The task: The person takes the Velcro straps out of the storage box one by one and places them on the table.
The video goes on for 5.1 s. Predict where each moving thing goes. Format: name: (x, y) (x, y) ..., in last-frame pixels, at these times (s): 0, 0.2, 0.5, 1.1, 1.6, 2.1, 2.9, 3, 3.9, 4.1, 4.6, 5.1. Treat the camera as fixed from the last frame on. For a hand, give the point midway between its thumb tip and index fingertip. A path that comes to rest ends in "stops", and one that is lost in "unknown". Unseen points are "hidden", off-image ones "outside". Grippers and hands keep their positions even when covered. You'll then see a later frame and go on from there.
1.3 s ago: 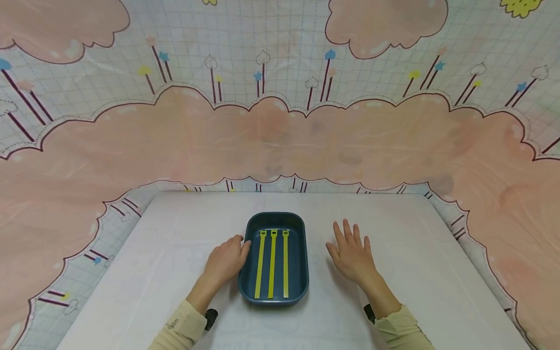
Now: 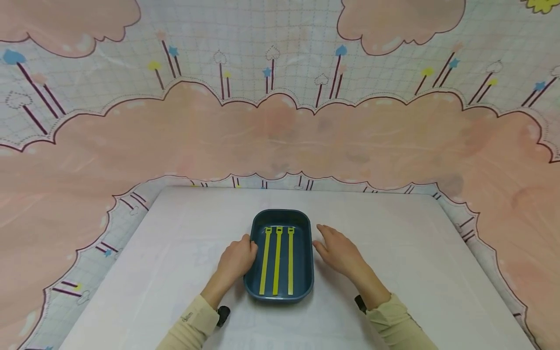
yellow Velcro strap: (291, 261) (291, 261) (291, 261) (291, 261) (291, 260) (291, 259) (291, 260) (291, 260) (291, 262) (292, 262) (293, 254) (293, 247)
right hand: (310, 234) (307, 234) (301, 234) (286, 241) (285, 249) (286, 245) (289, 244) (289, 244) (290, 242) (290, 243) (292, 239) (297, 233)

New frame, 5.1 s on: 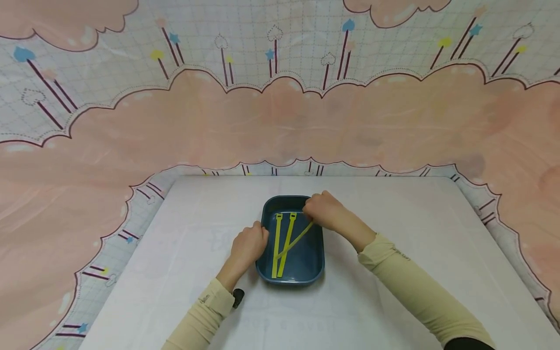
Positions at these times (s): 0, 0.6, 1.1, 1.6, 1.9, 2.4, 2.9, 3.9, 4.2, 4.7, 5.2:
yellow Velcro strap: (302, 234) (299, 211) (324, 182) (346, 204) (349, 225) (345, 234) (344, 238) (344, 228) stops
right hand: (306, 220) (315, 208) (328, 202) (335, 212) (337, 225) (340, 246) (341, 251) (319, 213) (305, 211) (288, 218) (286, 231)

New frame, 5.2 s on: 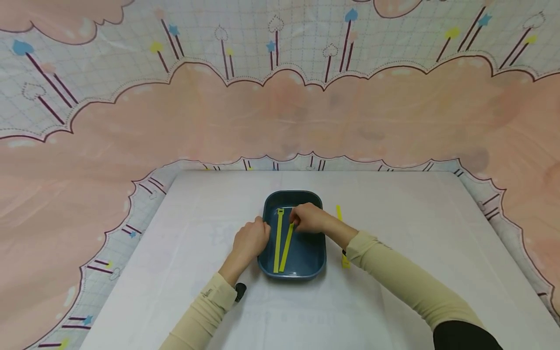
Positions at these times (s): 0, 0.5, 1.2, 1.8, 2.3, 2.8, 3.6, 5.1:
yellow Velcro strap: (288, 240) (288, 241) (289, 239) (292, 243) (295, 242) (299, 243) (297, 240) (369, 182)
right hand: (287, 226) (286, 228) (286, 228) (289, 230) (290, 231) (290, 232) (292, 223) (367, 199)

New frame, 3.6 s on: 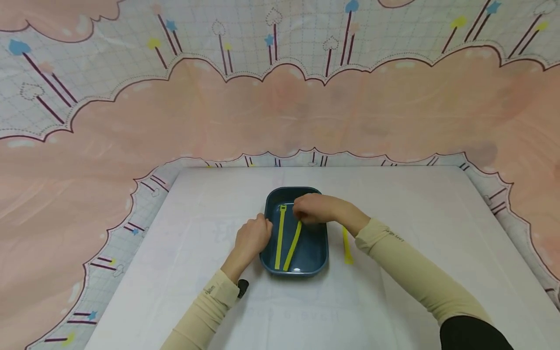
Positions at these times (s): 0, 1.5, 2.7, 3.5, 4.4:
yellow Velcro strap: (297, 238) (371, 178) (363, 228) stops
right hand: (293, 220) (370, 195) (362, 239) (347, 212) (293, 206)

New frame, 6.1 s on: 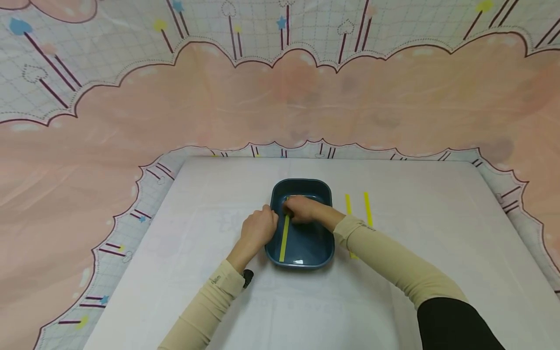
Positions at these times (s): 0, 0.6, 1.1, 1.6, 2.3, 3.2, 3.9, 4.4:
yellow Velcro strap: (285, 230) (287, 232) (288, 231) (287, 228) (288, 229) (290, 225) (297, 212) (302, 209)
right hand: (283, 217) (286, 219) (286, 220) (287, 221) (286, 222) (290, 215) (299, 205) (309, 201)

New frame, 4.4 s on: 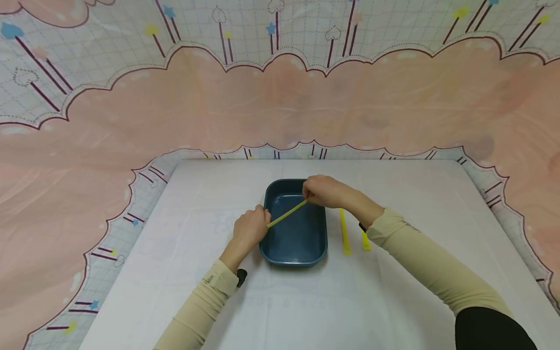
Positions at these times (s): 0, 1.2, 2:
yellow Velcro strap: (295, 208) (360, 183) (378, 220)
left hand: (259, 216) (249, 211) (242, 208)
right hand: (301, 201) (358, 192) (377, 223)

